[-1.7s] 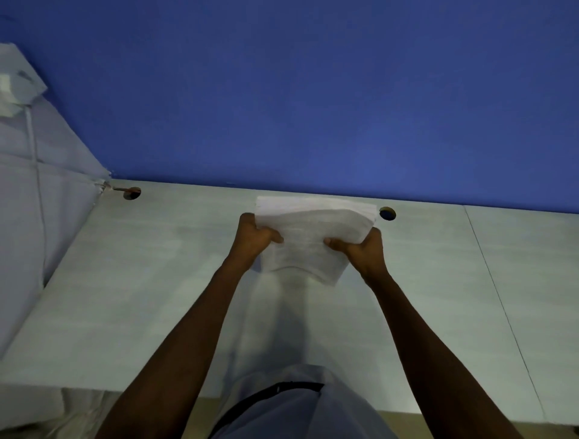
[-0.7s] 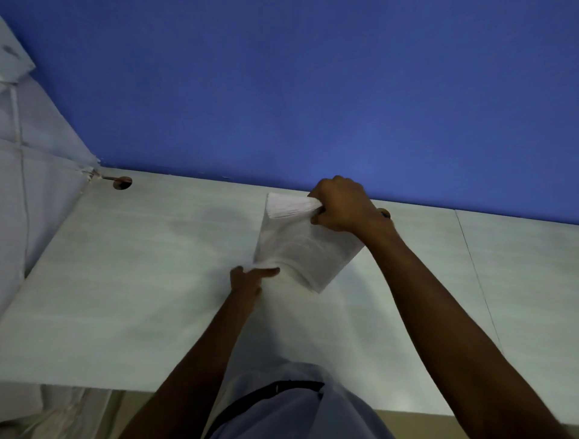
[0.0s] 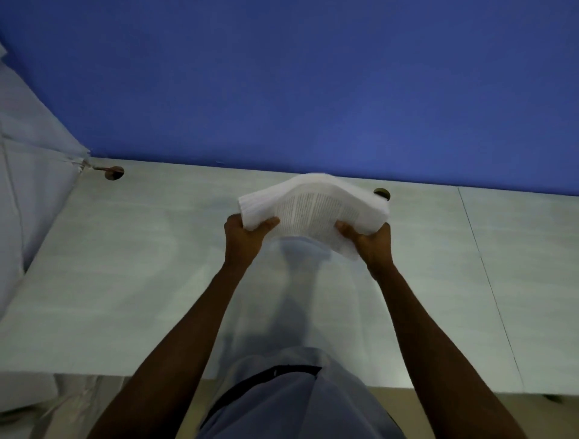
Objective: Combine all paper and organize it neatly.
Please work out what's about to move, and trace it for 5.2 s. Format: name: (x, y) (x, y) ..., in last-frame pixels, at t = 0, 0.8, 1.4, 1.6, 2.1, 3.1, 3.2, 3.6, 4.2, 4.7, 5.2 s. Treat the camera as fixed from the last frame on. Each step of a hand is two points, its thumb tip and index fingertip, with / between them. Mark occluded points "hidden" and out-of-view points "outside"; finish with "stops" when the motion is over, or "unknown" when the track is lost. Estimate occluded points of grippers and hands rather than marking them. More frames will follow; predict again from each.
stack of printed white paper: (312, 210) (306, 240) (297, 241) (296, 227) (318, 167) (303, 215) (302, 217) (302, 230) (305, 242) stops
left hand: (276, 223)/(260, 210) (260, 258)/(257, 238) (259, 251)/(245, 238) (269, 245)/(240, 246) (289, 166)/(284, 167) (269, 236)/(265, 216) (266, 233)/(260, 217) (274, 232)/(270, 230) (277, 243)/(267, 241) (277, 244)/(267, 239) (277, 244)/(262, 232)
right hand: (338, 230)/(354, 215) (348, 251)/(357, 239) (293, 227)/(287, 209) (305, 218)/(306, 203) (328, 184)/(341, 172) (325, 243)/(332, 222) (330, 238)/(336, 224) (331, 232)/(336, 233) (334, 245)/(334, 245) (336, 242)/(344, 239) (335, 242)/(338, 242)

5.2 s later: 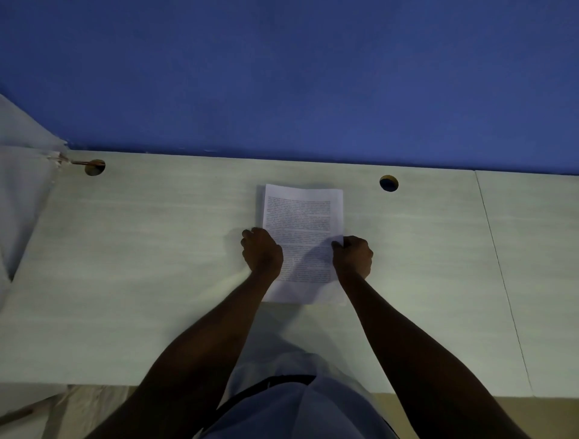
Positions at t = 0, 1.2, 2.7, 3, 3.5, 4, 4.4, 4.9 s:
left hand: (273, 245)/(257, 232) (287, 269)/(274, 224) (281, 273)/(278, 221) (283, 274)/(283, 222) (284, 276)/(277, 224) (282, 274)/(275, 223) (280, 275)/(276, 223) (282, 276)/(273, 244)
right hand: (336, 242)/(339, 241) (291, 222)/(270, 191) (303, 275)/(321, 245) (309, 287)/(325, 257) (333, 332)/(337, 308) (238, 320)/(263, 286) (242, 334)/(258, 301) (324, 273)/(324, 248)

